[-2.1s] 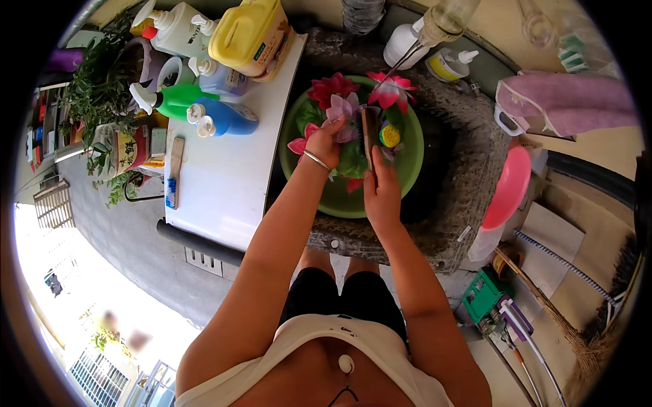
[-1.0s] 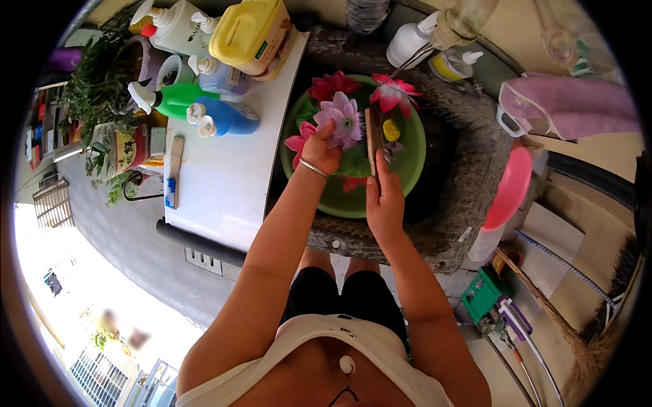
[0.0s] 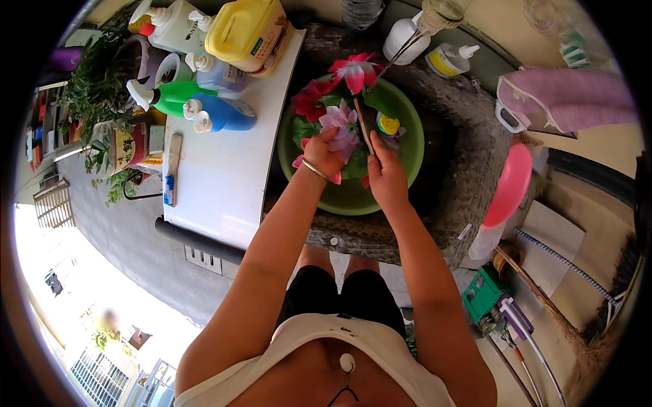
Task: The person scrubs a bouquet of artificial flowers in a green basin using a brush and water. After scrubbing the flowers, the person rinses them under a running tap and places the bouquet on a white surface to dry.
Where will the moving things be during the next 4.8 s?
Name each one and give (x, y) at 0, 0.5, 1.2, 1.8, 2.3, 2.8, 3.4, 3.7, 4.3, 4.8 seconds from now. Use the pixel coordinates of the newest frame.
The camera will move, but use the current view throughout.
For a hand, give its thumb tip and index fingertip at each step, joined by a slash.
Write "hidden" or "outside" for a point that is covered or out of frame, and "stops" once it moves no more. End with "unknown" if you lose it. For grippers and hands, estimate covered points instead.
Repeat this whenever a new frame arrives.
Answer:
artificial lotus flower bouquet: (346, 117) (351, 120) (350, 115) (353, 114) (336, 117) (336, 131) (344, 124) (343, 129) (335, 131) (333, 131)
wooden scrub brush with black bristles: (364, 129) (369, 142) (358, 156) (363, 163) (406, 168) (399, 153) (385, 151) (383, 153) (359, 159) (371, 149)
left hand: (331, 125)/(341, 116) (330, 124)/(342, 117) (325, 119)/(346, 111) (300, 115)/(351, 103) (313, 125)/(318, 121) (345, 162)/(336, 142) (350, 146)/(353, 137) (345, 141)/(349, 130) (337, 139)/(349, 133) (328, 143)/(339, 134)
right hand: (370, 165)/(372, 138) (375, 177)/(379, 153) (367, 192)/(366, 166) (373, 196)/(369, 172) (398, 199)/(410, 180) (395, 164)/(406, 153) (370, 190)/(382, 166) (373, 190)/(383, 166) (357, 195)/(370, 170) (364, 183)/(377, 160)

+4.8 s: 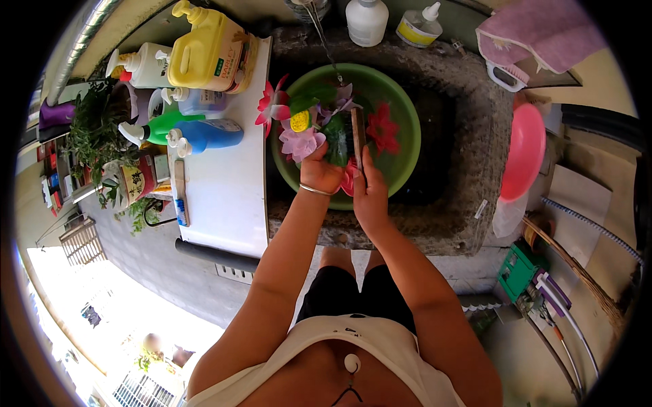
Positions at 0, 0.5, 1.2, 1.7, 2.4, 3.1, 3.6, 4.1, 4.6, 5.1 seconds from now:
artificial lotus flower bouquet: (321, 127) (319, 136) (328, 146) (321, 160) (324, 156) (327, 156) (331, 158) (332, 165) (326, 160) (332, 162)
wooden scrub brush with black bristles: (357, 137) (396, 118) (388, 126) (375, 124) (370, 123) (371, 116) (384, 126) (353, 132) (343, 157) (346, 132)
left hand: (318, 140)/(328, 129) (301, 151)/(316, 137) (293, 149)/(286, 151) (361, 130)/(358, 106) (315, 150)/(324, 114) (327, 165)/(337, 147) (324, 155)/(338, 139) (333, 149)/(339, 132) (317, 140)/(324, 132) (324, 145)/(330, 127)
right hand: (356, 173)/(365, 147) (395, 135)/(404, 119) (383, 146)/(383, 145) (359, 145)/(365, 142) (352, 151)/(364, 143) (350, 141)/(359, 134) (385, 131)/(389, 123) (365, 159)/(367, 135) (357, 179)/(356, 157) (357, 161)/(359, 139)

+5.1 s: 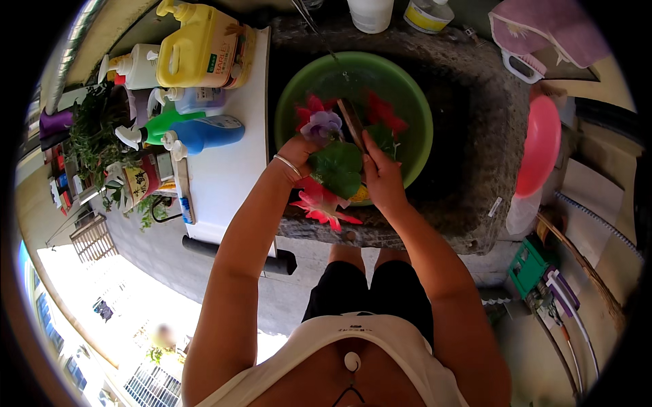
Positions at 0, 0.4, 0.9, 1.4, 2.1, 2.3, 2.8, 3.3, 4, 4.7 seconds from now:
artificial lotus flower bouquet: (338, 158) (339, 159) (344, 156) (346, 161) (344, 147) (348, 149) (346, 148) (330, 137) (333, 141) (329, 137)
wooden scrub brush with black bristles: (352, 126) (363, 112) (331, 156) (343, 149) hidden hidden outside (480, 12) (430, 131) (411, 166)
left hand: (329, 140)/(335, 121) (334, 157)/(347, 133) (274, 115)/(339, 110) (279, 122)/(334, 113) (288, 114)/(338, 112) (293, 113)/(340, 113) (284, 118)/(321, 115) (261, 97)/(298, 104) (359, 234)/(363, 223) (353, 173)/(353, 154)
right hand: (364, 157)/(366, 134) (378, 151)/(380, 122) (349, 193)/(346, 164) (361, 190)/(358, 159) outside unknown

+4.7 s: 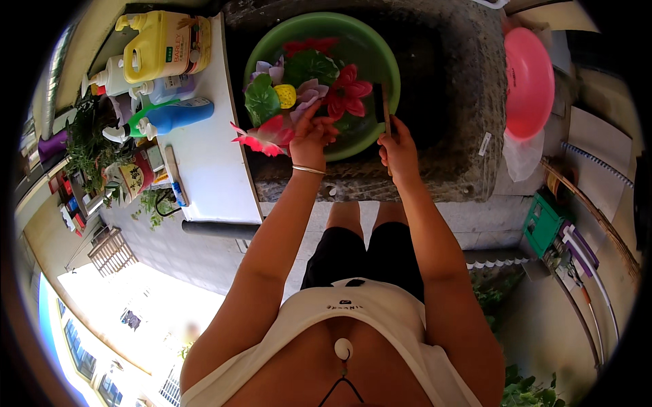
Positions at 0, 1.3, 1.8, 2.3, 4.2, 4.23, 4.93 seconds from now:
artificial lotus flower bouquet: (302, 100) (297, 84) (290, 95) (286, 100) (283, 101) (284, 100) (288, 99)
wooden scrub brush with black bristles: (384, 112) (359, 107) (372, 97) (338, 88) (338, 80) (335, 90) (361, 103)
left hand: (322, 127)/(320, 108) (336, 75)/(330, 64) (321, 66)/(321, 65) (316, 76)/(324, 78) (298, 64)/(310, 61) (298, 65)/(311, 61) (291, 61)/(309, 58)
right hand: (381, 134)/(390, 117) (353, 114)/(360, 97) (372, 129)/(381, 105) (352, 115)/(353, 93) (338, 113)/(351, 88) (337, 118)/(348, 93) (358, 101)/(365, 88)

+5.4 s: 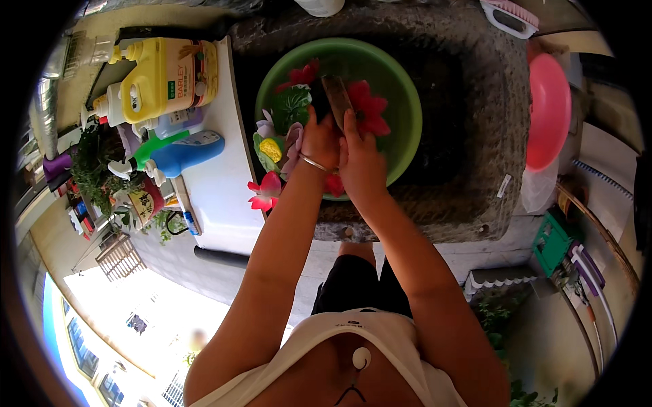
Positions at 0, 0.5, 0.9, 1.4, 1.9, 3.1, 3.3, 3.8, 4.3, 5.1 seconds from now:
artificial lotus flower bouquet: (304, 137) (308, 136) (312, 135) (313, 132) (306, 135) (321, 128) (316, 128) (318, 132) (323, 134) (314, 141)
wooden scrub brush with black bristles: (336, 104) (341, 131) (337, 122) (384, 154) (384, 119) (352, 94) (331, 125) (330, 109) (335, 101) (378, 101)
left hand: (300, 104)/(341, 97) (290, 106)/(342, 98) (283, 111)/(341, 96) (274, 101)/(321, 88) (311, 129)/(299, 117) (329, 114)/(329, 108) (317, 116)/(320, 109) (303, 98)/(316, 99) (287, 95)/(324, 93) (304, 97)/(318, 100)
right hand: (344, 152)/(349, 121) (350, 170)/(353, 140) (358, 166)/(357, 137) (384, 182)/(392, 157) (384, 135)/(390, 123) (353, 140)/(363, 109) (340, 162)/(349, 129) (340, 151)/(348, 119) (341, 141)/(350, 109) (384, 123)/(387, 109)

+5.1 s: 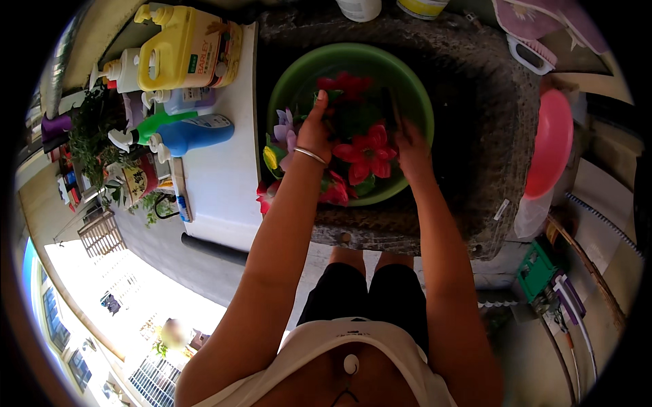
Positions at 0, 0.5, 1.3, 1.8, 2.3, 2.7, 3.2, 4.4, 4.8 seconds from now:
artificial lotus flower bouquet: (328, 140) (331, 138) (328, 143) (336, 139) (347, 147) (355, 146) (358, 156) (357, 181) (353, 177)
wooden scrub brush with black bristles: (394, 112) (372, 109) (354, 144) (354, 132) (408, 125) (410, 127) hidden (387, 129) (361, 136)
left hand: (326, 94)/(337, 101) (346, 118)/(341, 109) (326, 109)/(327, 104) (339, 114)/(342, 107) (342, 164)/(335, 150) (343, 72)/(343, 84) (380, 103)/(380, 107) (371, 116)/(382, 121) (351, 99)/(372, 111)
right hand: (398, 134)/(402, 121) (366, 156)/(378, 127) (352, 180)/(367, 152) (356, 174)/(367, 142) (409, 157)/(418, 133) (412, 135)/(411, 121) (391, 130)/(390, 123) (384, 177)/(397, 142) (377, 183)/(382, 146)

